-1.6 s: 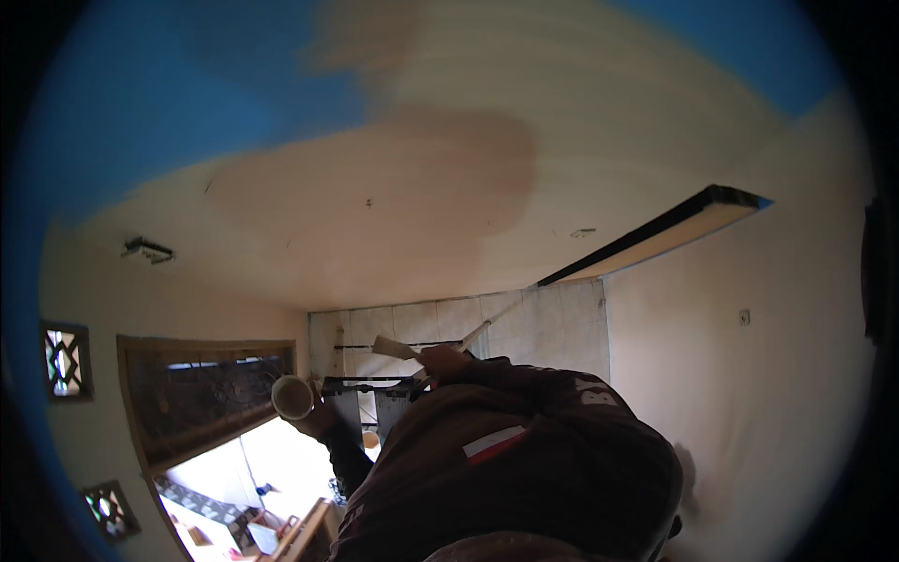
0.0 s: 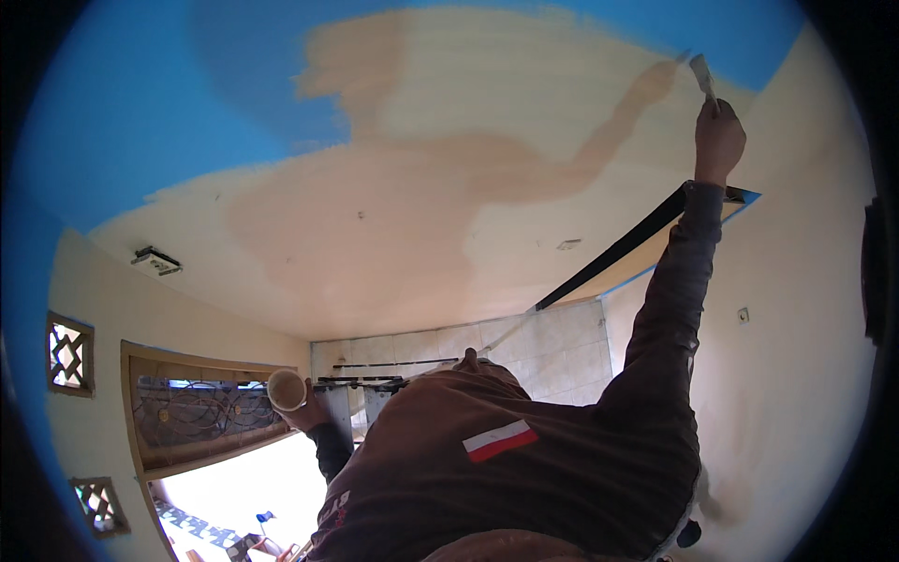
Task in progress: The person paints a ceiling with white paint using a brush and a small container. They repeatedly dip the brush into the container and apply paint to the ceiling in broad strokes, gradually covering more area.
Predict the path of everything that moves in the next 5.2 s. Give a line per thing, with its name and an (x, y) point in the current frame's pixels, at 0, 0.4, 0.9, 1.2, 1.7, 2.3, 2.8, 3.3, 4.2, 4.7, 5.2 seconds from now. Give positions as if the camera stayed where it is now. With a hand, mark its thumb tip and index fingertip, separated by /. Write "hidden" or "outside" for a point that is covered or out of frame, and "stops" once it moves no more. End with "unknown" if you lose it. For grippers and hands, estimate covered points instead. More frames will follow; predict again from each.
small white paint container: (287, 391) (285, 391) (284, 392) (283, 393) (277, 395) (387, 341) (416, 335) (393, 324) (387, 337) stops
paintbrush with orange handle tip: (705, 81) (594, 28) (662, 46) (671, 79) (426, 304) (411, 329) (419, 328) (412, 320) (412, 326) (400, 330) (399, 329)
right hand: (702, 93)/(706, 97) (598, 52)/(603, 55) (683, 64)/(691, 67) (689, 122)/(681, 118) (453, 286)/(444, 289) (427, 318)/(422, 318) (421, 332)/(418, 322) (427, 324)/(423, 314) (428, 320)/(426, 315) (418, 323)/(414, 318) (420, 322)/(417, 319)

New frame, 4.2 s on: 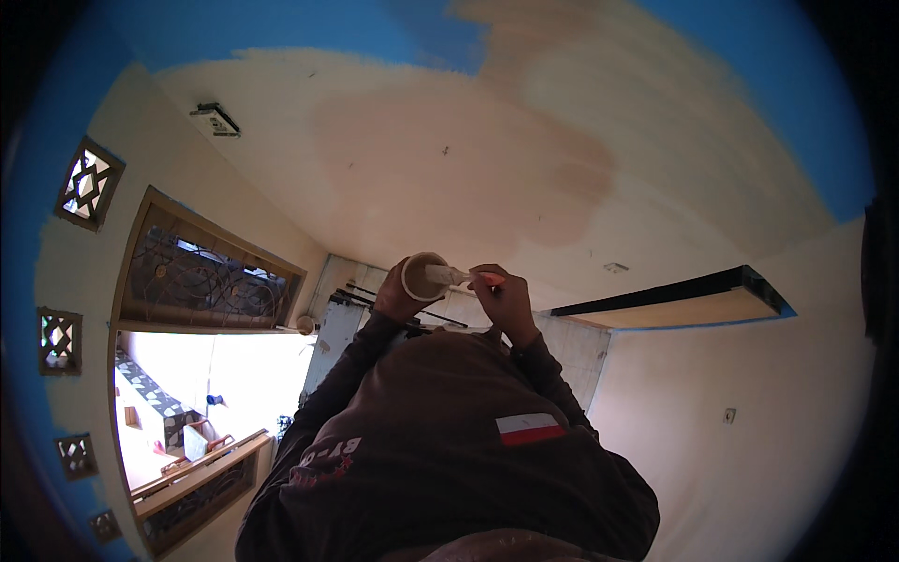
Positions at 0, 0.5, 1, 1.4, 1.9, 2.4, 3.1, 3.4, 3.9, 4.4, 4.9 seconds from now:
paintbrush with orange handle tip: (457, 277) (444, 275) (442, 274) (450, 271) (450, 267) (449, 267) (450, 267) (451, 271) (445, 267) (453, 188) (434, 48)
left hand: (444, 296)/(428, 258) (438, 295)/(414, 259) (437, 295)/(411, 258) (436, 295)/(409, 258) (435, 292)/(406, 256) (434, 291)/(405, 255) (434, 290)/(404, 255) (435, 290)/(409, 255) (433, 286)/(404, 252) stops
right hand: (475, 277)/(473, 272) (465, 275)/(462, 269) (466, 275)/(463, 272) (476, 269)/(473, 269) (482, 266)/(475, 270) (482, 267)/(478, 269) (480, 270)/(477, 271) (480, 282)/(480, 280) (473, 277)/(470, 275) (482, 213)/(477, 221) (459, 70)/(464, 71)

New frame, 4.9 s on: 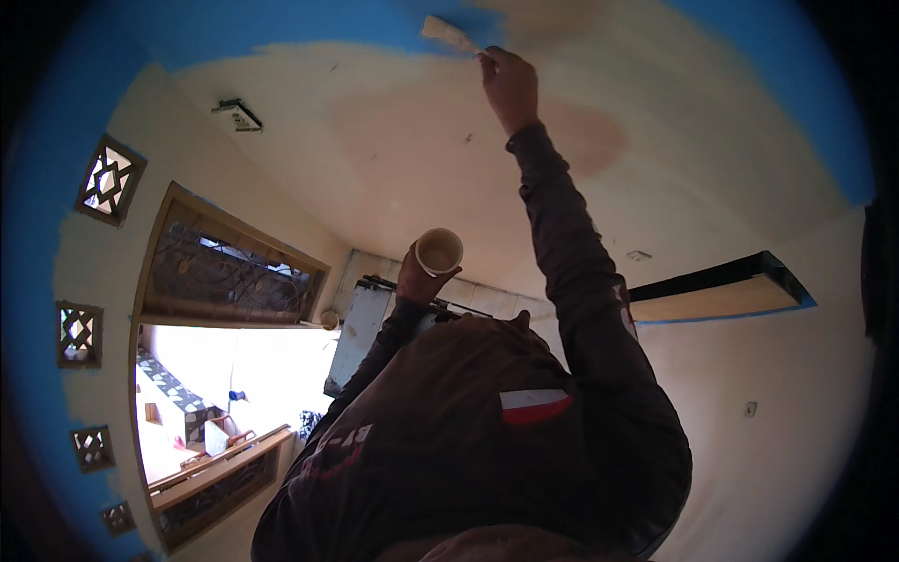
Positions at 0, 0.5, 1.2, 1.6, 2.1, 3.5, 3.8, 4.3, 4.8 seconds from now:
paintbrush with orange handle tip: (454, 38) (604, 88) (397, 33) (524, 45) (446, 38) (537, 100) (417, 63) (501, 73) (481, 81)
right hand: (480, 58)/(484, 59) (613, 115)/(619, 112) (413, 45)/(422, 49) (550, 61)/(553, 66) (487, 80)/(470, 48) (556, 132)/(551, 103) (440, 90)/(441, 84) (525, 102)/(527, 94) (503, 111)/(503, 102)

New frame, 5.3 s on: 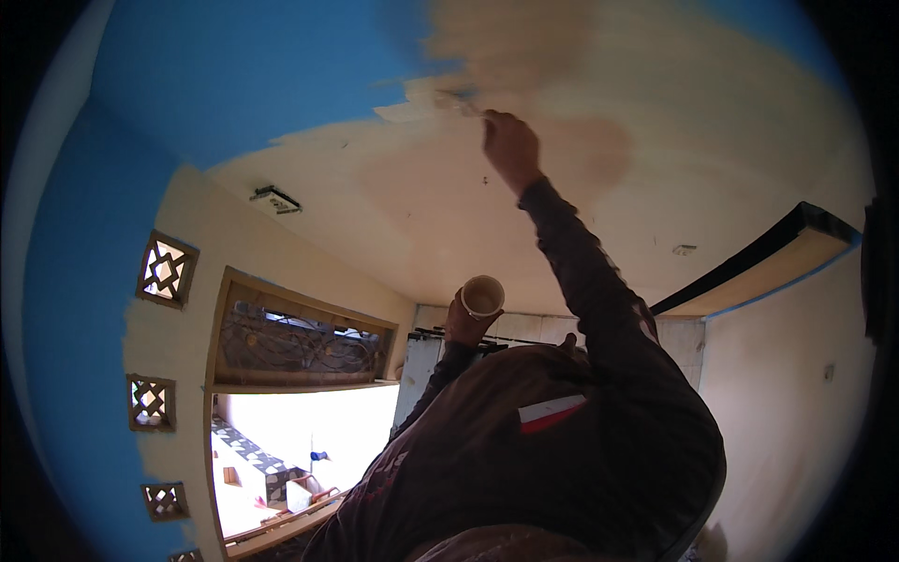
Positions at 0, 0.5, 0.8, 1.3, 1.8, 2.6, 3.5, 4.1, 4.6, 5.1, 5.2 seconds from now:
paintbrush with orange handle tip: (464, 105) (498, 116) (423, 109) (561, 112) (440, 101) (448, 127) (448, 146) (411, 118) (521, 120) (426, 94) (457, 88)
right hand: (487, 123)/(486, 115) (522, 139)/(521, 127) (443, 126)/(444, 125) (582, 140)/(584, 130) (467, 118)/(466, 111) (473, 147)/(471, 137) (474, 165)/(472, 153) (440, 133)/(438, 123) (538, 142)/(537, 129) (457, 106)/(456, 96) (485, 101)/(483, 92)

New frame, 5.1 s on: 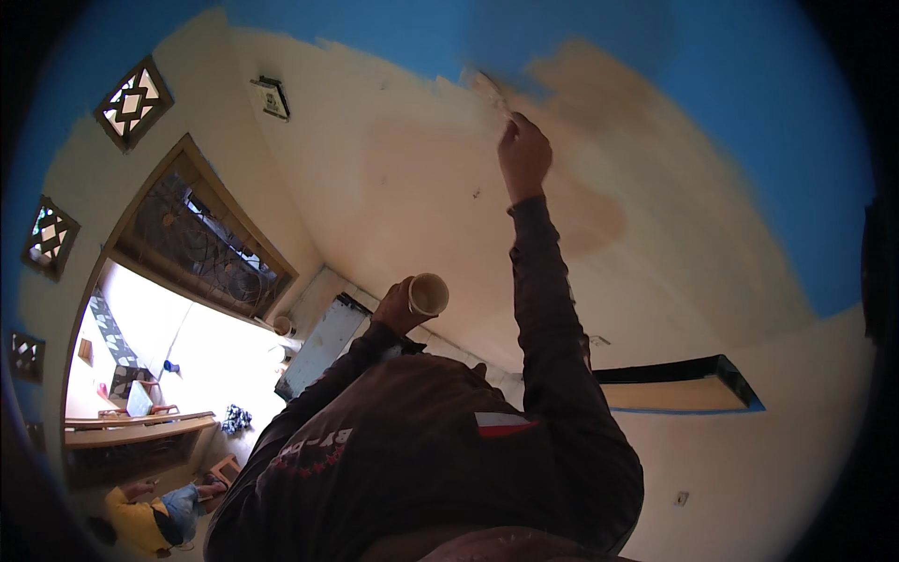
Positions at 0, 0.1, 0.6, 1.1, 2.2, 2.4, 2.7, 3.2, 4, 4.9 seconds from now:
paintbrush with orange handle tip: (494, 97) (523, 110) (587, 168) (497, 86) (482, 84) (511, 88) (596, 139) (532, 120) (603, 145) (591, 142)
right hand: (513, 124)/(516, 116) (538, 136)/(540, 128) (589, 188)/(595, 170) (523, 127)/(512, 96) (504, 126)/(497, 97) (529, 135)/(527, 106) (610, 189)/(610, 153) (544, 146)/(540, 138) (601, 168)/(604, 165) (599, 186)/(602, 152)

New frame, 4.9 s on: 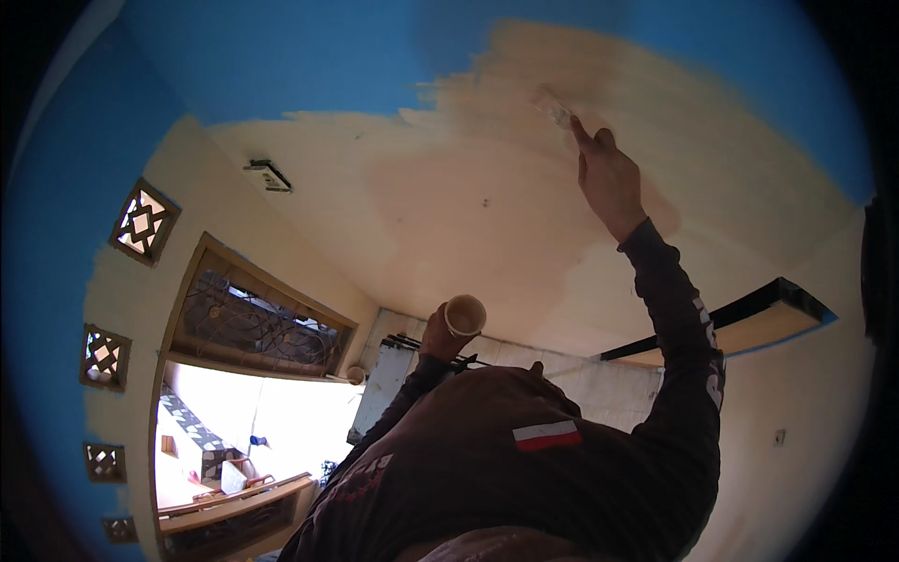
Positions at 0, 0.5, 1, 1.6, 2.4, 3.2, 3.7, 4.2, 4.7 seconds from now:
paintbrush with orange handle tip: (559, 112) (489, 88) (651, 134) (497, 81) (502, 101) (532, 107) (497, 86) (576, 130) (464, 93)
right hand: (585, 154)/(574, 118) (522, 123)/(507, 94) (667, 175)/(662, 144) (522, 116)/(514, 92) (521, 132)/(514, 111) (555, 133)/(542, 108) (529, 109)/(516, 92) (593, 168)/(591, 148) (477, 112)/(482, 117)

